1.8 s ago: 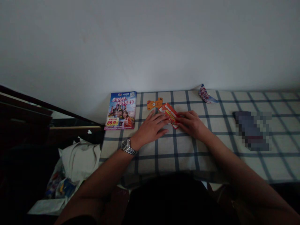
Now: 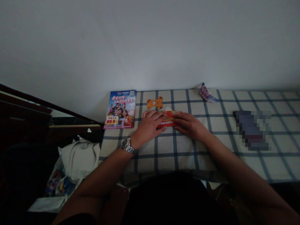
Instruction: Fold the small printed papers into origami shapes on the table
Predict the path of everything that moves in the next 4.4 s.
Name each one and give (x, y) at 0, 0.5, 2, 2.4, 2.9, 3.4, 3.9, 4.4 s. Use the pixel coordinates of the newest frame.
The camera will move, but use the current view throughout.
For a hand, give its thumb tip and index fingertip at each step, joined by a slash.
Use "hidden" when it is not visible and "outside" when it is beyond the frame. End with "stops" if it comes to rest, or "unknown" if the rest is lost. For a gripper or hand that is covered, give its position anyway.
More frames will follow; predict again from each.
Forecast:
left hand: (166, 127)/(168, 118) (168, 127)/(168, 120) (170, 125)/(170, 120) (171, 128)/(171, 121) (169, 129)/(171, 125) (169, 129)/(171, 122) (168, 127)/(171, 121) (170, 131)/(173, 123)
right hand: (175, 128)/(172, 122) (176, 123)/(173, 122) stops

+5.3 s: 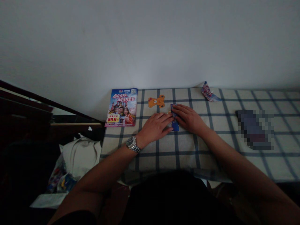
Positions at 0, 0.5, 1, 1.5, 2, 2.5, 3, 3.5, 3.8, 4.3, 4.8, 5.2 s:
left hand: (173, 129)/(174, 119) (166, 126)/(174, 119) (166, 126)/(174, 119) (167, 125)/(174, 119) (170, 123)/(174, 118) (172, 121)/(174, 116) stops
right hand: (176, 118)/(171, 110) (174, 123)/(171, 110) (174, 122)/(172, 110) (174, 122)/(171, 110) (174, 123)/(171, 110) (174, 123)/(171, 111) (174, 123)/(171, 111) (174, 123)/(171, 111) (175, 121)/(171, 110) (179, 112)/(179, 112) stops

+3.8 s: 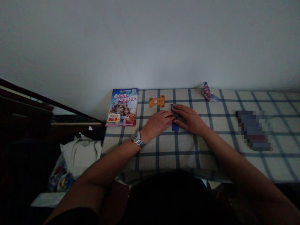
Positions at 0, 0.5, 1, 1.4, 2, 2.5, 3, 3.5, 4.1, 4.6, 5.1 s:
right hand: (175, 122)/(172, 111) (179, 112)/(179, 112) (179, 113)/(178, 113) (178, 114)/(178, 113) (179, 110)/(178, 111) (178, 103)/(177, 104) (180, 112)/(179, 112) (178, 114)/(177, 114) (179, 124)/(177, 117) (179, 129)/(177, 118) (181, 128)/(177, 121)

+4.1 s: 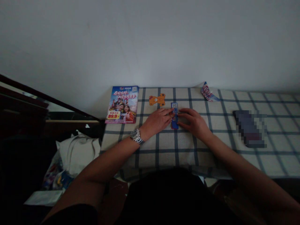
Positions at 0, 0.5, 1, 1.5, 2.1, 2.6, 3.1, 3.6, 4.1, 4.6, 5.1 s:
right hand: (178, 122)/(177, 116) (178, 127)/(177, 117) (180, 127)/(176, 120) (181, 135)/(176, 128) (184, 132)/(178, 126) (179, 113)/(177, 114) (178, 109)/(177, 109) (177, 102)/(176, 103) (180, 111)/(179, 111) (178, 114)/(177, 112) (176, 117)/(174, 114)

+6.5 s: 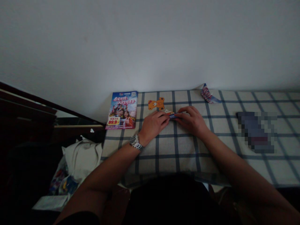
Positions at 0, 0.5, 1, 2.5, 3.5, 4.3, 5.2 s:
left hand: (169, 120)/(170, 118) (167, 117)/(168, 115) (169, 118)/(171, 117) (164, 117)/(166, 116) (163, 117)/(166, 112) (165, 119)/(169, 111) (164, 120)/(171, 114)
right hand: (177, 120)/(174, 116) (176, 123)/(169, 117) (175, 122)/(168, 118) (174, 126)/(171, 124) (177, 124)/(172, 121) (177, 122)/(173, 119) (178, 116)/(176, 116)

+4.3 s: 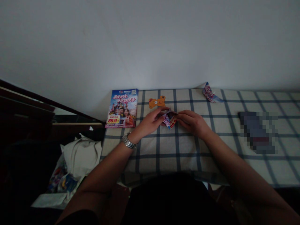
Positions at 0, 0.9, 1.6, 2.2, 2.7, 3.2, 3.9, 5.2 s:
folded red and blue printed paper: (169, 119) (171, 118) (172, 118) (172, 122) (174, 123) (173, 122) (175, 125) (174, 117)
left hand: (165, 118)/(170, 110) (165, 119)/(172, 113) (169, 121)/(172, 113) (168, 114)/(163, 116) (169, 115)/(164, 118) (169, 115)/(163, 117) (170, 117)/(167, 119) (171, 119)/(165, 120)
right hand: (178, 121)/(174, 118) (179, 115)/(177, 114) (179, 117)/(177, 114) (181, 116)/(175, 115) (180, 118)/(176, 117) (180, 116)/(175, 116) (178, 118)/(176, 120) (181, 115)/(181, 112)

